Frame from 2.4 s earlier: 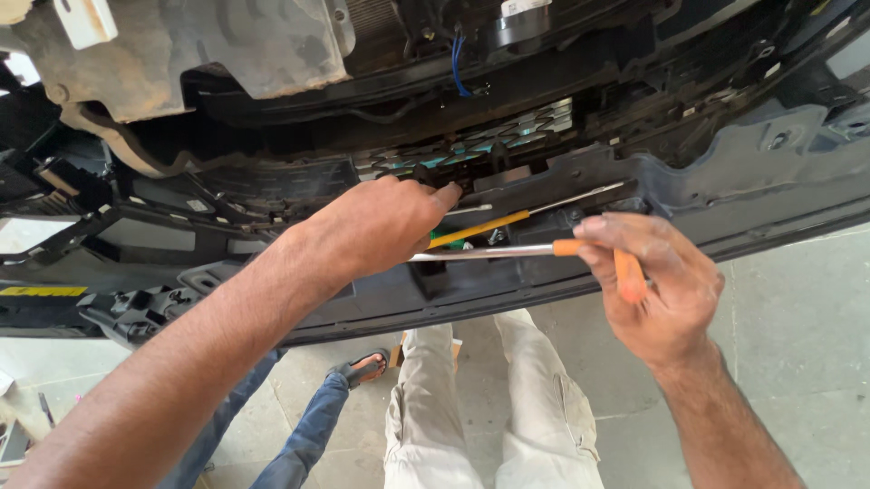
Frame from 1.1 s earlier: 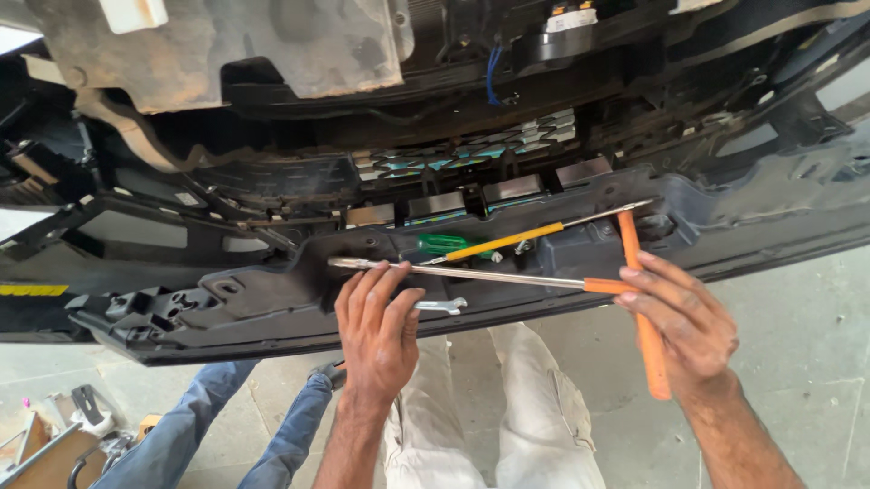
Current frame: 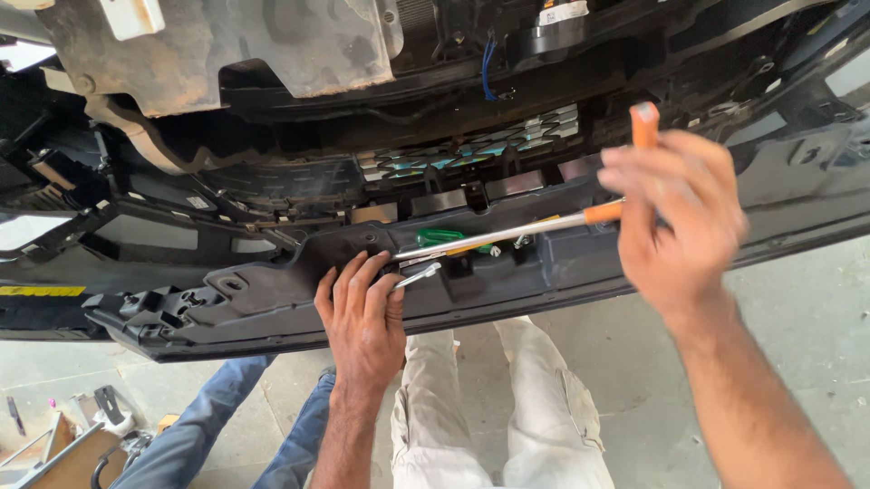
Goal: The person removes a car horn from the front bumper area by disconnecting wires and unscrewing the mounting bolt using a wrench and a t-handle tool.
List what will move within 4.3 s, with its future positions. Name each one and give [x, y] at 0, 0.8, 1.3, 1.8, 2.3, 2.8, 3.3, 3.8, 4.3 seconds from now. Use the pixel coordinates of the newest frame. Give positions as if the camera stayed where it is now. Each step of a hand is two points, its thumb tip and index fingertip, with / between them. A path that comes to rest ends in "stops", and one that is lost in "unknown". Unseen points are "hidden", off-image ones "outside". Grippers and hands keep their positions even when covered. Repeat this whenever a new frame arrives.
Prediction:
orange T-handle socket wrench: [557, 223] [547, 230] [532, 231] stops
small silver spanner: [408, 280] [410, 263] [502, 91] [509, 58] [515, 31] [520, 10] [525, 19] [533, 8] hidden
left hand: [400, 285]/[396, 276] [406, 272]/[401, 257] [473, 122]/[454, 96] [453, 134]/[446, 124] [451, 136]/[446, 128] [466, 100]/[409, 50] [500, 23]/[446, 21] [498, 22]/[440, 21] [516, 44]/[454, 12]
right hand: [634, 176]/[616, 182] [620, 187]/[620, 179] [531, 98]/[526, 90] [541, 5]/[541, 2] [575, 11]/[568, 1] [579, 32]/[577, 24] [579, 45]/[572, 34] [587, 26]/[581, 12] [533, 20]/[526, 2]

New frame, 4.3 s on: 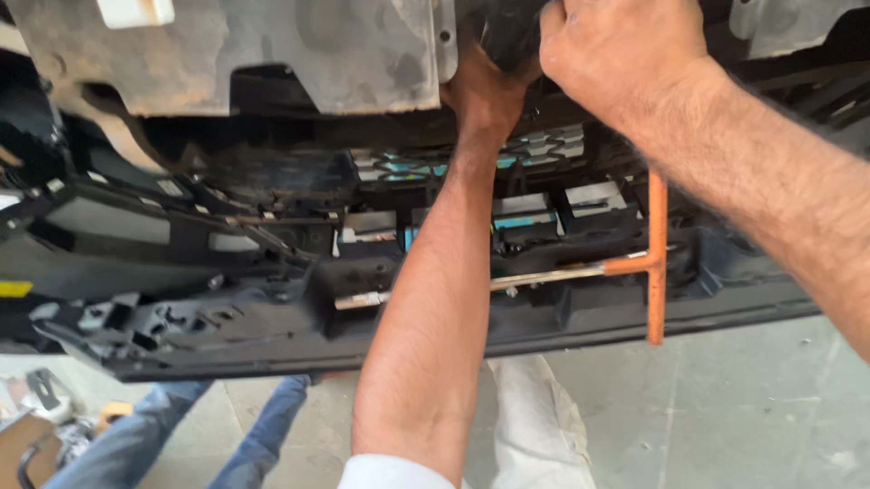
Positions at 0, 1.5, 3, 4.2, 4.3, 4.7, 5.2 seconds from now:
left hand: [545, 53]/[479, 6] [530, 52]/[476, 9] [533, 46]/[475, 21] [510, 36]/[459, 8] [520, 34]/[458, 4] [523, 32]/outside [533, 48]/[463, 5]
right hand: [586, 41]/[582, 20] [639, 61]/[635, 29] [641, 63]/[646, 46] [512, 82]/[508, 73] [555, 57]/[552, 54] [543, 62]/[545, 58] [631, 32]/[645, 44]

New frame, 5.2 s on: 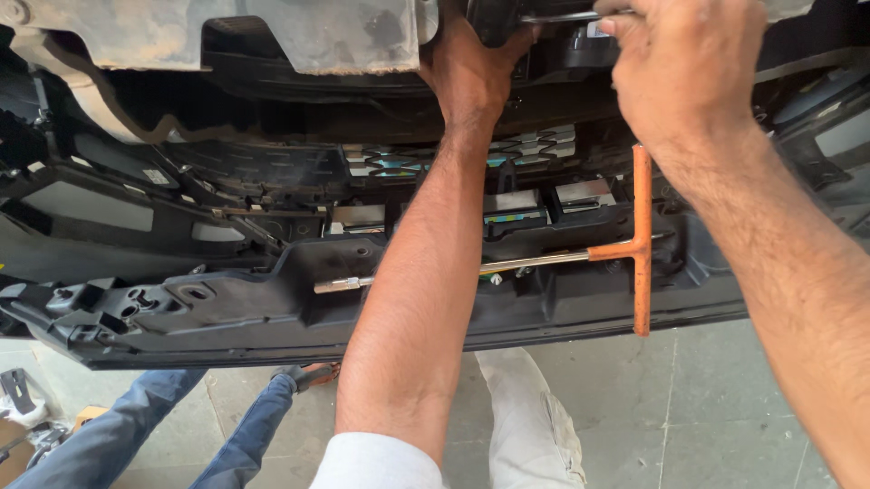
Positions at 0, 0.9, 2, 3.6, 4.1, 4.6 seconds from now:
left hand: [534, 34]/outside [540, 30]/outside [520, 35]/outside [535, 20]/[481, 0] [526, 35]/[507, 15] [536, 31]/outside
right hand: [631, 8]/[644, 19] [628, 17]/[642, 7] [518, 67]/[530, 72] unknown

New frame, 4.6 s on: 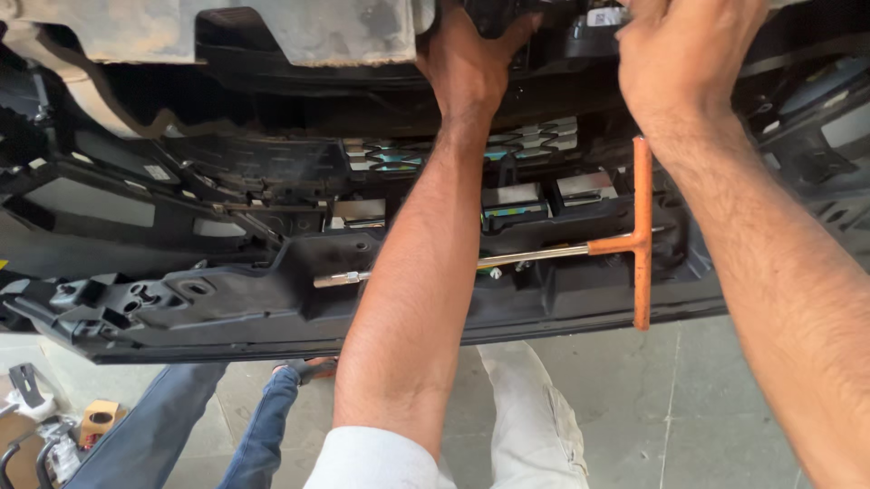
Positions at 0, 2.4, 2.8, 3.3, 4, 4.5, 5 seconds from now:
left hand: [534, 22]/outside [531, 33]/outside [546, 17]/outside [543, 27]/outside [492, 30]/[475, 15] [558, 22]/[495, 4] [553, 12]/[490, 9]
right hand: outside outside [641, 7]/outside outside [527, 61]/[525, 55] outside outside

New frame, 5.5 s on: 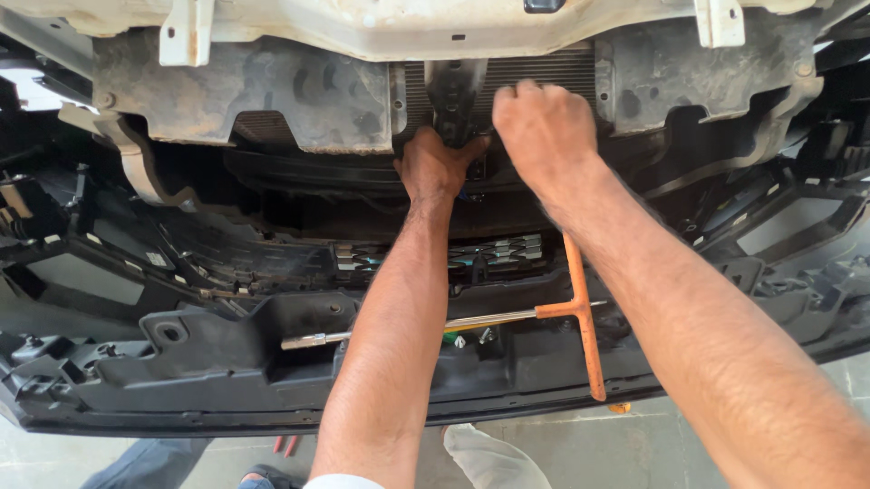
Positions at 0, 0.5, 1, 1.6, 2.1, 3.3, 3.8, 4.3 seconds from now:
small silver spanner: [521, 126] [518, 124] [515, 122] [515, 123] [515, 122] hidden [467, 153] [479, 163]
left hand: [488, 144]/[451, 137] [468, 157]/[437, 142] [486, 149]/[447, 140] [484, 145]/[445, 144] [485, 146]/[445, 138] [454, 153]/[440, 152] [483, 151]/[439, 153] [484, 168]/[417, 133]
right hand: [521, 115]/[521, 108] [429, 169]/[430, 167] [531, 110]/[531, 103] [539, 116]/[541, 111] [544, 122]/[545, 111] [460, 172]/[462, 175] [458, 194]/[461, 197] [466, 213]/[470, 210]

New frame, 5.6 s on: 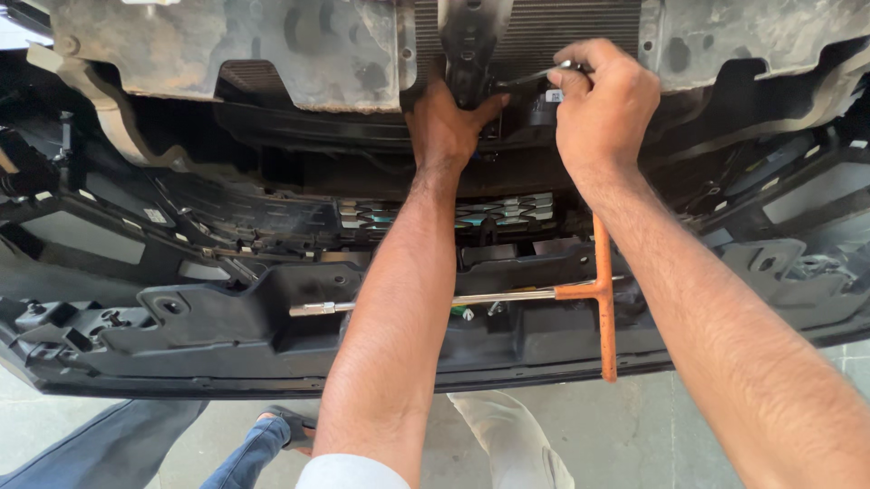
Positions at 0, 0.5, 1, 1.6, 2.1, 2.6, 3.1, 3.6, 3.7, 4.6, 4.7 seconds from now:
small silver spanner: [538, 76] [535, 73] [531, 69] [539, 73] [544, 78] [547, 85] [525, 71] [498, 98] [495, 98] [536, 81] [536, 84]
left hand: [507, 101]/[443, 58] [498, 105]/[458, 76] [508, 109]/[453, 65] [515, 107]/[445, 69] [509, 104]/[448, 67] [507, 100]/[450, 71] [498, 96]/[459, 86] [505, 87]/[454, 81] [499, 110]/[448, 66] [507, 111]/[455, 71] [506, 109]/[448, 68]
right hand: [557, 65]/[561, 59] [463, 110]/[461, 109] [557, 65]/[545, 57] [562, 65]/[567, 57] [571, 74]/[576, 64] [573, 82]/[583, 78] [554, 54]/[551, 43] [439, 127]/[445, 119] [441, 130]/[436, 122] [553, 75]/[559, 67] [555, 73]/[562, 68]

